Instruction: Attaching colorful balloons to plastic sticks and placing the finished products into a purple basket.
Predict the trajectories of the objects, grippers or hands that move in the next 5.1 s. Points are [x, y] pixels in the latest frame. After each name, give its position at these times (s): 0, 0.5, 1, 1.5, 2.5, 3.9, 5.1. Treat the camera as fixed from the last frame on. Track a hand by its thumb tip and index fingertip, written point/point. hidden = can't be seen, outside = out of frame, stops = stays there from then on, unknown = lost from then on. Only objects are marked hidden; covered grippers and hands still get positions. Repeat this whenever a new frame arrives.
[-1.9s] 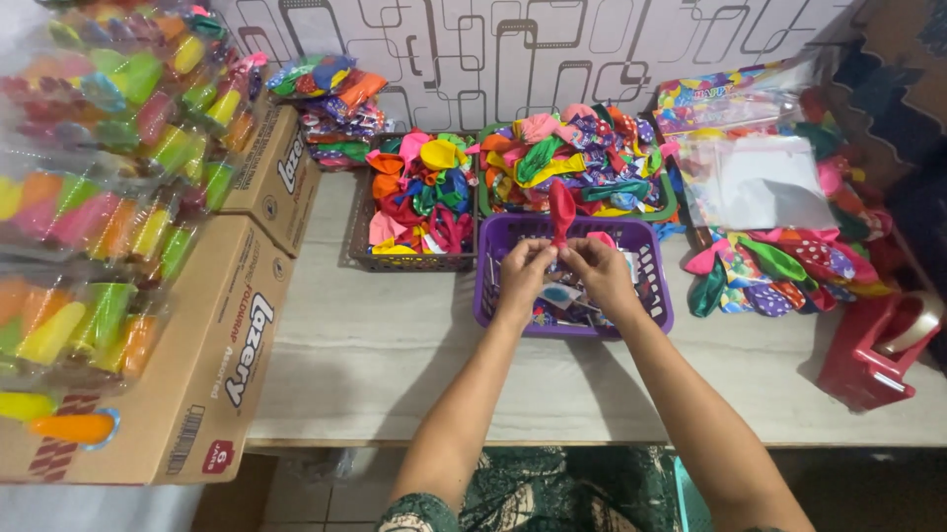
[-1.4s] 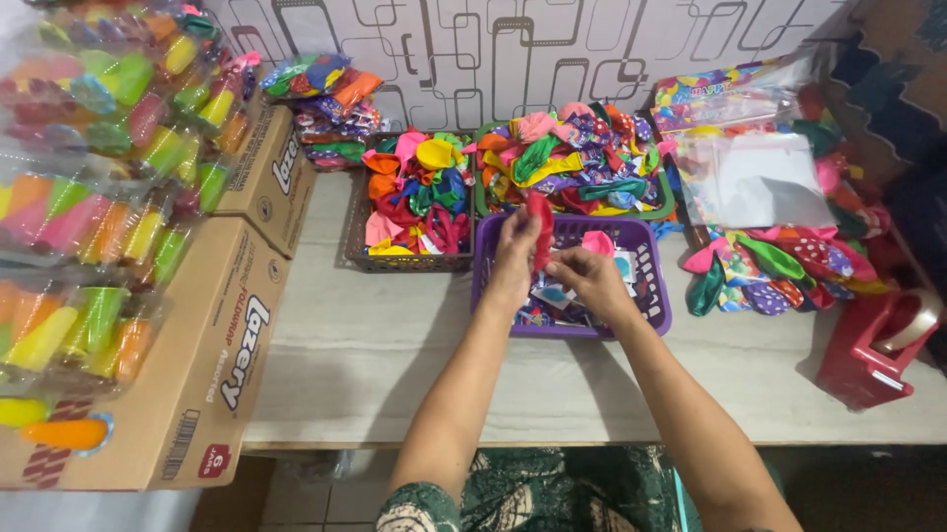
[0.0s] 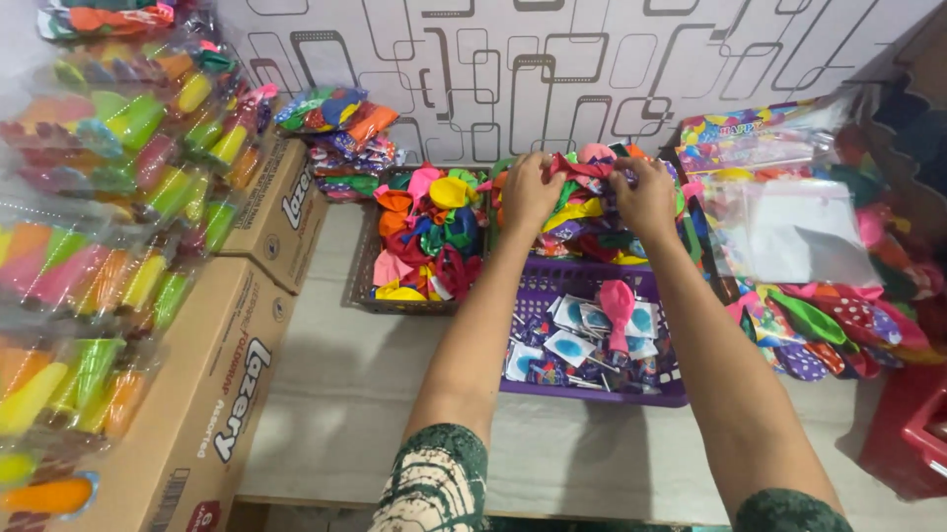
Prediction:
red balloon on a stick: [583, 168] [573, 187] stops
left hand: [565, 177]/[553, 165] [574, 200]/[576, 171] [577, 197]/[579, 164] [583, 215]/[580, 163] [545, 299]/[551, 286] [574, 291]/[577, 276] [568, 292]/[567, 283]
right hand: [611, 175]/[616, 164] [586, 187]/[588, 165] [594, 186]/[599, 156] [605, 193]/[613, 158] [603, 287]/[604, 279] [594, 292]/[609, 279] [575, 297]/[580, 284]

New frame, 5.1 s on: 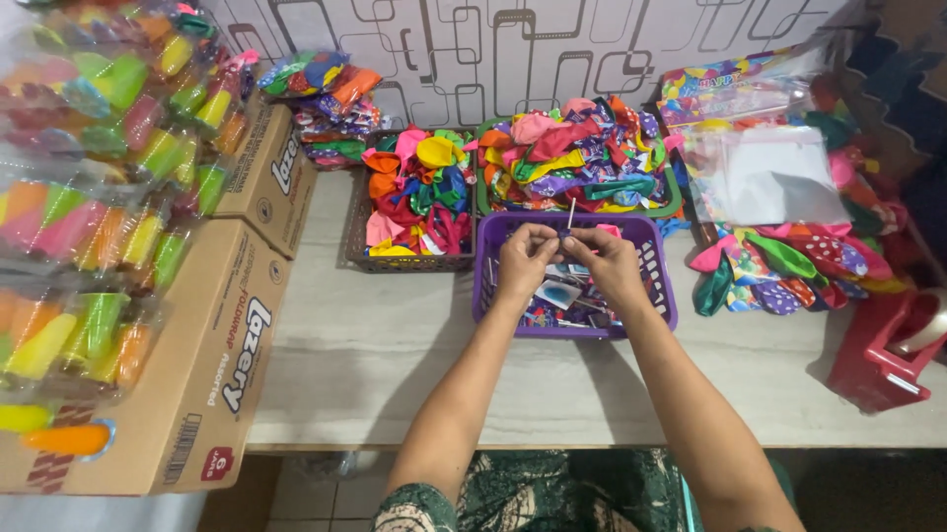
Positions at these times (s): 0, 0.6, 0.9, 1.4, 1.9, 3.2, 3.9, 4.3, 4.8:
white stick with printed tag: [568, 225] [507, 216] [480, 205] [503, 202] [536, 217] [549, 252] [552, 251] stops
green balloon: [451, 189] [451, 189] [451, 189] [434, 180] [498, 185] [531, 219] [535, 220] [546, 216] [546, 217]
left hand: [556, 240]/[555, 232] [386, 208]/[385, 199] [419, 209]/[422, 201] [422, 148]/[424, 144] [493, 188]/[502, 181] [546, 239]/[522, 199] [553, 243]/[528, 195] [543, 245]/[538, 234] [553, 244]/[554, 242]
right hand: [562, 242]/[567, 230] [505, 234]/[508, 224] [480, 223]/[483, 214] [503, 219]/[505, 213] [536, 237]/[539, 231] [552, 257]/[554, 246] [549, 259]/[555, 237] [560, 249]/[564, 241] [560, 249]/[565, 245]

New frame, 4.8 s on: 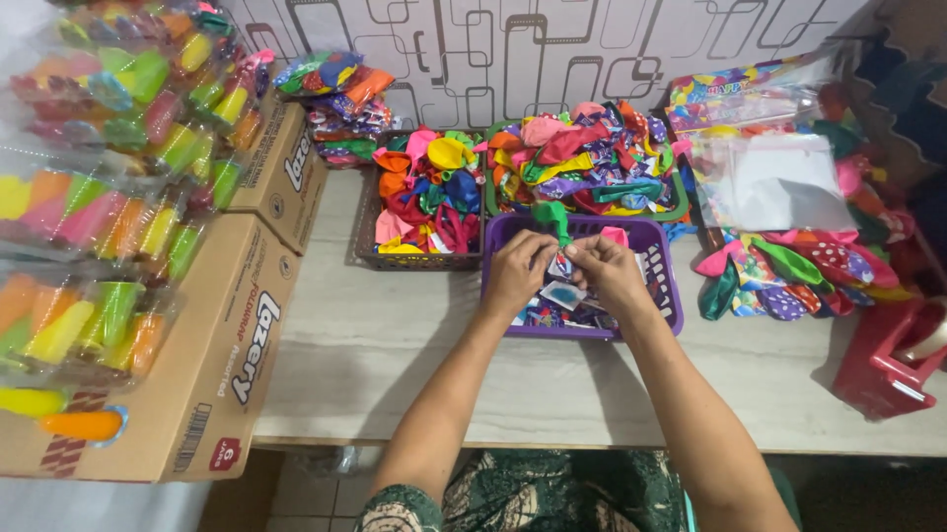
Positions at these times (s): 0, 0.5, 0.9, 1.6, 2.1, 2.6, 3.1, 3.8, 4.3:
white stick with printed tag: [562, 257] [569, 256] [565, 251] [557, 261] [558, 267] [590, 234] [608, 106] hidden hidden
green balloon: [552, 219] [572, 212] [568, 201] [566, 212] [541, 221] [550, 215] [565, 104] [564, 124] [557, 133]
left hand: [558, 245]/[559, 243] [560, 252]/[561, 248] [567, 251]/[562, 233] [556, 251]/[556, 240] [555, 223]/[544, 214] [522, 178]/[522, 192] [554, 114]/[555, 96] [568, 161]/[567, 135] [525, 185]/[533, 169]
right hand: [566, 251]/[570, 247] [577, 241]/[579, 242] [580, 235]/[585, 229] [573, 251]/[582, 250] [566, 264]/[563, 250] [584, 232]/[588, 219] [620, 104]/[626, 87] [581, 152]/[582, 127] [587, 170]/[578, 165]

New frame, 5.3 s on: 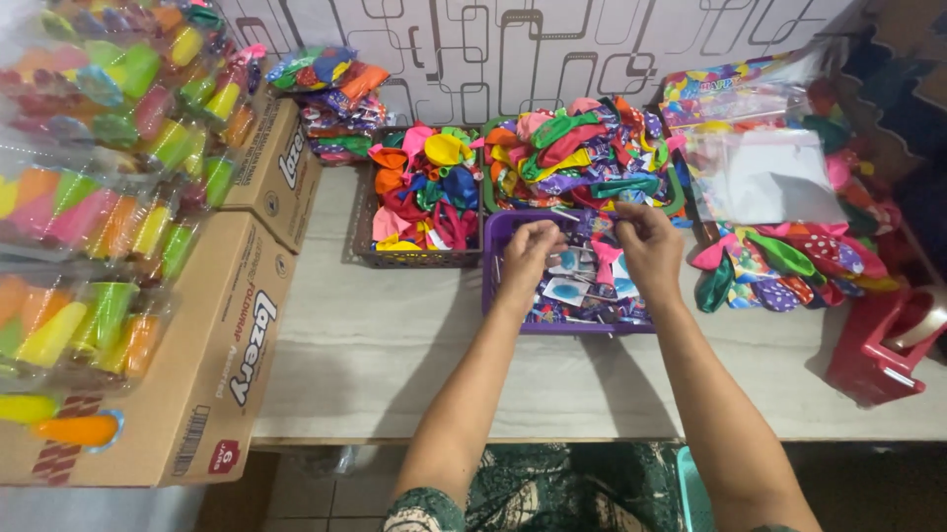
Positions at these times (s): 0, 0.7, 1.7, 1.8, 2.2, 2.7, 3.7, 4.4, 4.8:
white stick with printed tag: [580, 220] [574, 226] [570, 224] [563, 216] [535, 210] [551, 230] [558, 256] [562, 256] [566, 256]
blue balloon: [460, 185] [460, 185] [460, 185] [460, 185] [456, 181] [519, 192] [553, 218] [557, 224] [563, 220]
left hand: [555, 227]/[552, 225] [562, 238]/[568, 227] [552, 238]/[546, 232] [532, 226]/[530, 219] [467, 190]/[470, 182] [519, 199]/[510, 173] [556, 239]/[548, 194] [565, 248]/[558, 195] [563, 250]/[561, 242]
right hand: [624, 226]/[617, 204] [572, 242]/[577, 227] [557, 242]/[561, 239] [553, 235]/[558, 232] [531, 229]/[536, 224] [551, 247]/[556, 235] [562, 258]/[568, 246] [562, 260]/[568, 243] [573, 254]/[575, 244]

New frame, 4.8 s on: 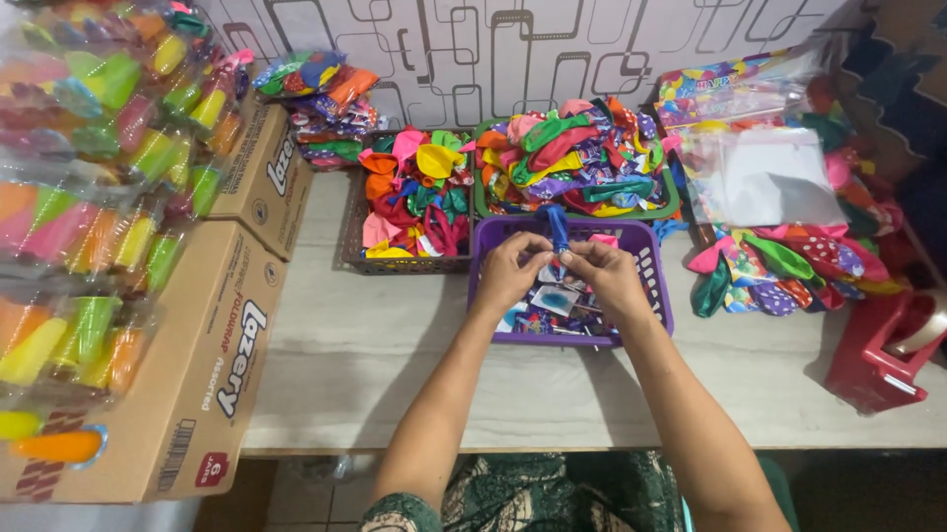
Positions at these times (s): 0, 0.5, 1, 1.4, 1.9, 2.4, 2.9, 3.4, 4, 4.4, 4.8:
white stick with printed tag: [558, 262] [559, 260] [569, 254] [563, 254] [558, 259] [563, 259] [558, 270] [606, 196] hidden hidden hidden
blue balloon: [555, 225] [556, 222] [583, 204] [569, 205] [564, 208] [564, 205] [533, 245] [558, 184] [568, 120] [542, 129] [542, 129]
left hand: [555, 255]/[552, 247] [550, 248]/[551, 250] [567, 251]/[560, 232] [559, 250]/[552, 237] [549, 251]/[544, 240] [563, 247]/[556, 241] [502, 198]/[525, 221] [539, 187]/[533, 163] [553, 144]/[546, 104] [564, 158]/[567, 127] [565, 156]/[568, 127]
right hand: [565, 259]/[568, 249] [567, 254]/[569, 247] [573, 243]/[575, 237] [561, 247]/[564, 238] [568, 243]/[570, 245] [566, 250]/[569, 236] [553, 275]/[553, 257] [608, 194]/[614, 182] [593, 144]/[597, 116] [576, 142]/[580, 115] [576, 144]/[582, 115]

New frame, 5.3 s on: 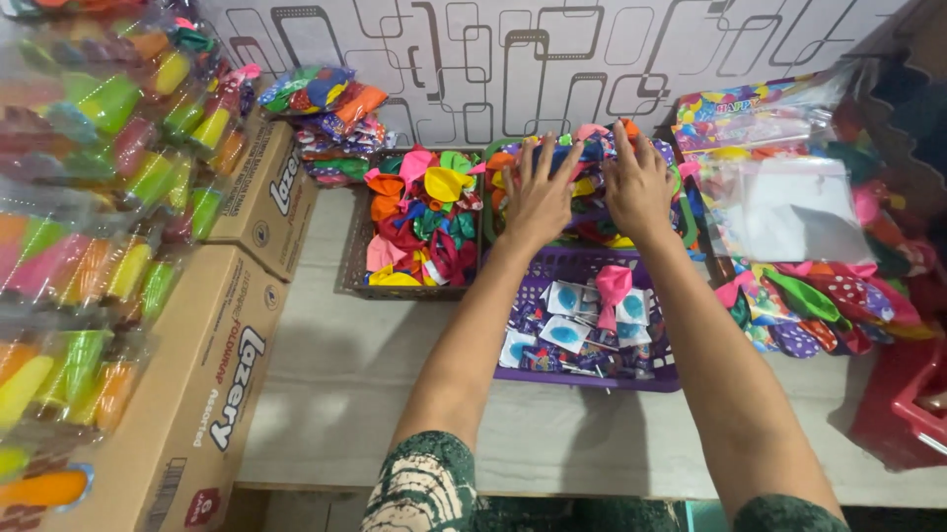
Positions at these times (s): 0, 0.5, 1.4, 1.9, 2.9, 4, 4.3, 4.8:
white stick with printed tag: hidden hidden [588, 270] [567, 261] [558, 259] [547, 243] [551, 255] [595, 254]
red balloon: hidden hidden hidden hidden [459, 227] [491, 218] [542, 295] [545, 275]
left hand: [570, 187]/[581, 144] [534, 261]/[548, 257] [566, 293]/[567, 262] [554, 279]/[555, 269] [546, 275]/[541, 266] [480, 187]/[481, 187] [548, 257]/[550, 260] [554, 273]/[561, 260]
right hand: [606, 165]/[617, 125] [575, 264]/[567, 260] [591, 266]/[588, 264] [561, 287]/[572, 272] [555, 281]/[557, 269] [554, 263]/[549, 256] [556, 273]/[557, 263] [599, 274]/[598, 268]

